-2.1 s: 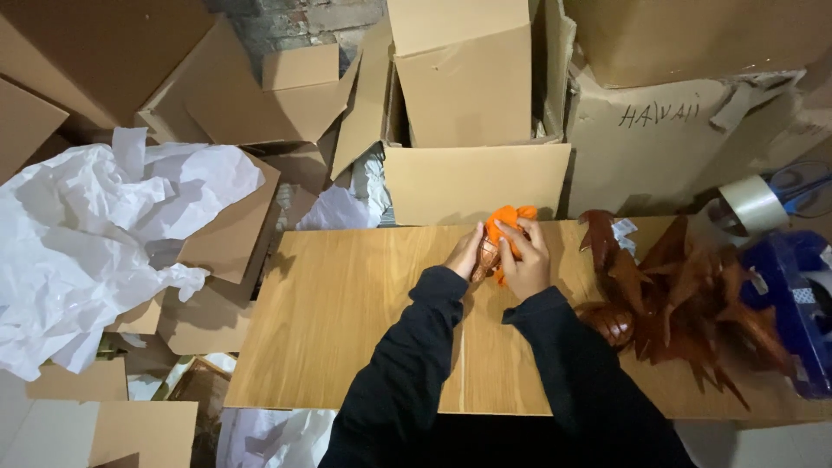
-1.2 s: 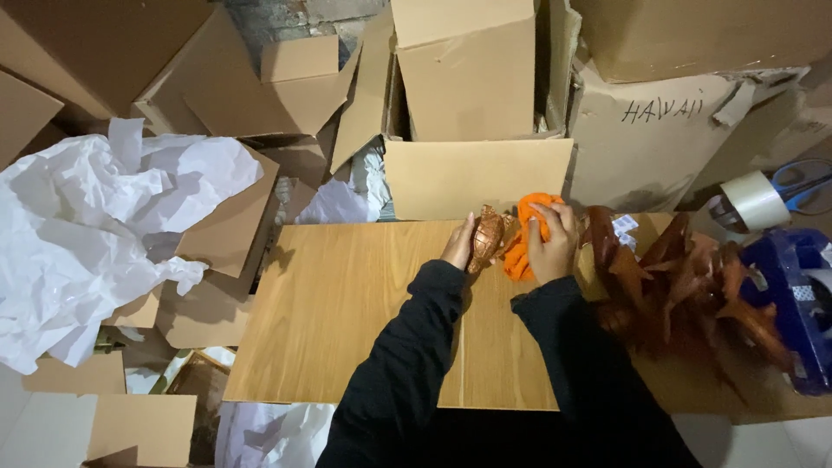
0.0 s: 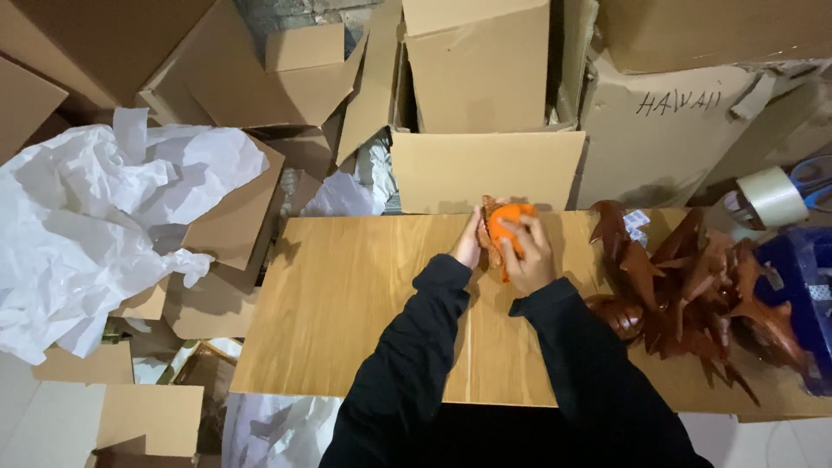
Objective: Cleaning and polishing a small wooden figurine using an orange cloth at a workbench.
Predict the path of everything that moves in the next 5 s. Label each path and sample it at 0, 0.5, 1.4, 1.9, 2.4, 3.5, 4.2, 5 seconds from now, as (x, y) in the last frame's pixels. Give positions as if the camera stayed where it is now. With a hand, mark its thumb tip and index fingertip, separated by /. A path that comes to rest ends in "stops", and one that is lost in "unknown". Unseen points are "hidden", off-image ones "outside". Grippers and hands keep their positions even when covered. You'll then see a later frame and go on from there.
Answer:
small carved wooden turtle: (486, 230) (490, 216) (477, 218) (496, 255) stops
orange cloth: (507, 226) (501, 235) (485, 239) (510, 222) (520, 226) (512, 226) (520, 226) (515, 234)
left hand: (483, 190)/(497, 194) (483, 203)/(494, 203) (458, 198)/(487, 202) (486, 207)/(511, 227) (494, 222)/(505, 239) (494, 220)/(505, 236) (502, 222)/(513, 235) (493, 220)/(512, 235)
right hand: (506, 232)/(499, 220) (495, 242)/(487, 232) (484, 248)/(475, 242) (510, 229)/(503, 223) (518, 230)/(509, 221) (513, 230)/(520, 239) (522, 229)/(525, 243) (520, 232)/(520, 236)

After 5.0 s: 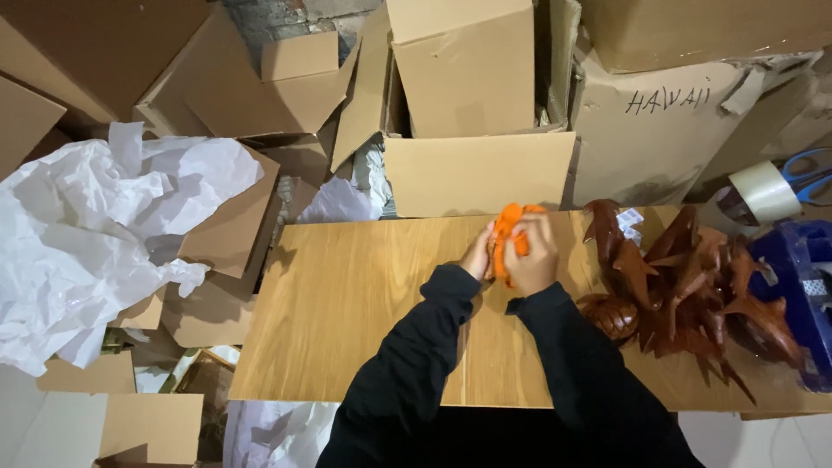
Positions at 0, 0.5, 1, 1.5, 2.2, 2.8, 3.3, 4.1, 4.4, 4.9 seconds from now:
small carved wooden turtle: (491, 250) (473, 219) (466, 220) (473, 225) (480, 227) (469, 225) (472, 234) (460, 238) (461, 233) (480, 236)
orange cloth: (510, 234) (477, 245) (481, 240) (494, 242) (506, 244) (501, 246) (485, 246) (481, 248) (481, 241) (497, 236)
left hand: (489, 220)/(509, 236) (451, 198)/(476, 198) (443, 198)/(470, 197) (459, 199)/(470, 195) (463, 207)/(473, 201) (470, 210)/(465, 204) (461, 213)/(479, 203) (455, 207)/(485, 211) (440, 198)/(465, 204) (468, 201)/(477, 193)
right hand: (514, 232)/(514, 236) (475, 250)/(474, 242) (482, 240)/(490, 235) (492, 239)/(503, 232) (501, 221)/(517, 214) (483, 244)/(495, 224) (479, 248)/(477, 235) (483, 249)/(489, 241) (477, 247)/(485, 241) (502, 235)/(497, 213)

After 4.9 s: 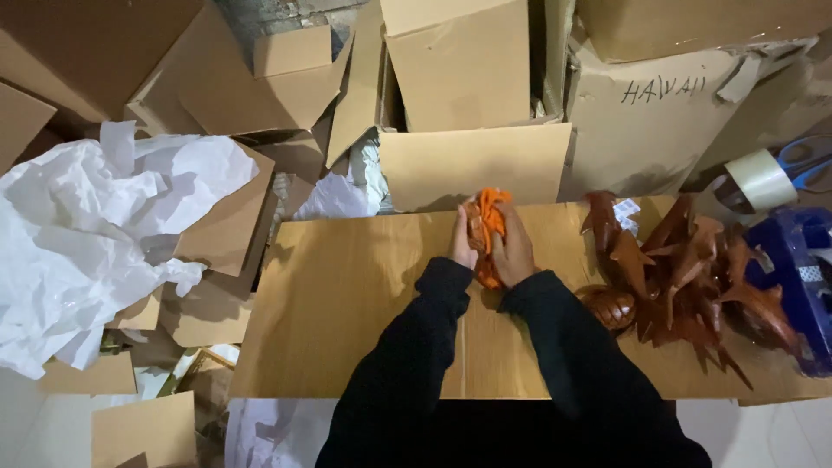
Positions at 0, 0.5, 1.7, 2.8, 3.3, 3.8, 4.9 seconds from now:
small carved wooden turtle: (474, 227) (459, 225) (445, 214) (454, 218) (444, 212) hidden (463, 227)
orange cloth: (491, 227) (477, 222) (468, 221) (470, 229) (463, 233) (484, 219) (481, 220)
left hand: (462, 193)/(471, 185) (446, 193)/(463, 187) (430, 192)/(442, 187) (421, 204)/(458, 190) (411, 205)/(460, 188) (448, 201)/(475, 191) (461, 199)/(477, 196)
right hand: (496, 227)/(491, 205) (478, 234)/(462, 208) (464, 245)/(457, 219) (455, 254)/(444, 231) (454, 259)/(440, 241) (472, 240)/(468, 212) (467, 237)/(465, 202)

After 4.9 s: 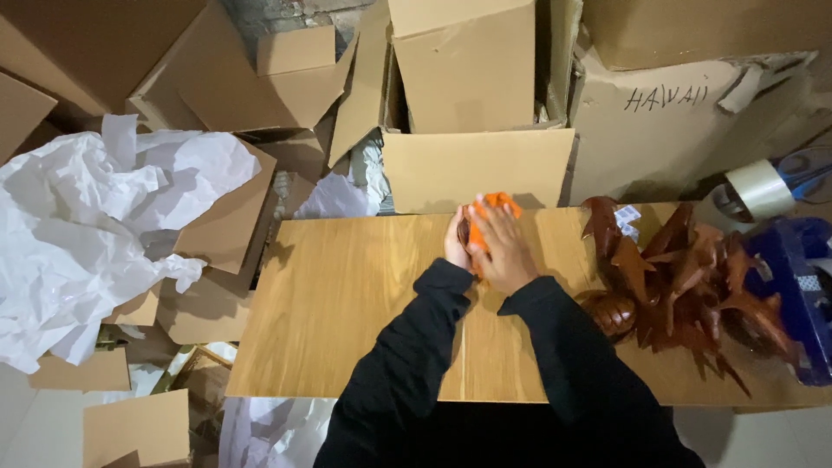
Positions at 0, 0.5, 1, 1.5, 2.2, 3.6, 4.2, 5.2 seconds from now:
small carved wooden turtle: (465, 231) (465, 225) (465, 218) (468, 215) hidden (460, 224) (465, 217) (445, 217)
orange cloth: (485, 225) (491, 229) (479, 240) (472, 245) (491, 241) (478, 234) (461, 259) (454, 254)
left hand: (464, 204)/(480, 201) (462, 209)/(478, 204) (445, 202)/(467, 198) (422, 192)/(453, 184) (427, 192)/(461, 187) (446, 201)/(463, 199) (428, 200)/(474, 192) (407, 199)/(468, 190)
right hand: (471, 242)/(470, 207) (485, 240)/(477, 210) (473, 250)/(459, 224) (467, 251)/(457, 236) (498, 241)/(486, 211) (489, 235)/(478, 207) (462, 257)/(448, 236) (464, 255)/(447, 240)

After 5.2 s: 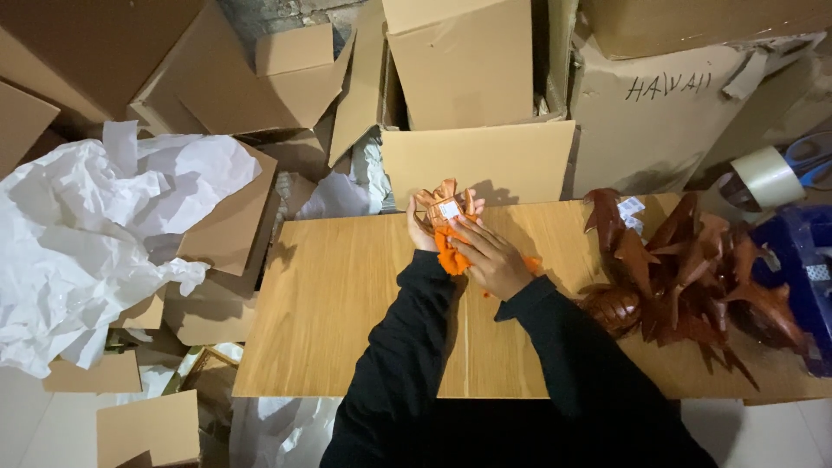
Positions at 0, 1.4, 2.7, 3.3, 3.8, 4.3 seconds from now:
small carved wooden turtle: (446, 214) (456, 218) (471, 235) (469, 232) (466, 230) (466, 220)
orange cloth: (455, 252) (466, 248) (482, 246) (492, 240) (478, 238) (483, 236)
left hand: (408, 198)/(469, 187) (424, 190)/(448, 193) (470, 203)/(492, 196) (480, 213)/(492, 211) (467, 201)/(486, 197) (457, 239)/(457, 212)
right hand: (465, 253)/(448, 239) (478, 246)/(468, 245) (482, 235)/(467, 216) (493, 230)/(485, 208) (481, 230)/(474, 204) (473, 232)/(470, 205)

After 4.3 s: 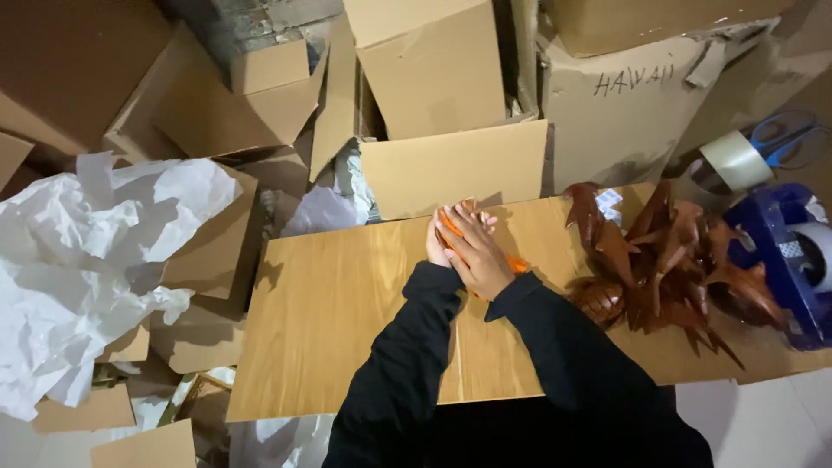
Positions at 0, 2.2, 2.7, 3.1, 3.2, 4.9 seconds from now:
small carved wooden turtle: (450, 226) (456, 238) (458, 240) (450, 243) (457, 242) (459, 243)
left hand: (443, 246)/(440, 219) (445, 203)/(466, 200) (446, 205)/(469, 200) (449, 212)/(460, 206) (445, 207)/(467, 204) (449, 204)/(467, 202)
right hand: (455, 239)/(450, 212) (469, 232)/(462, 205) (470, 231)/(460, 208) (461, 239)/(448, 219) (470, 232)/(460, 210) (459, 243)/(459, 210)

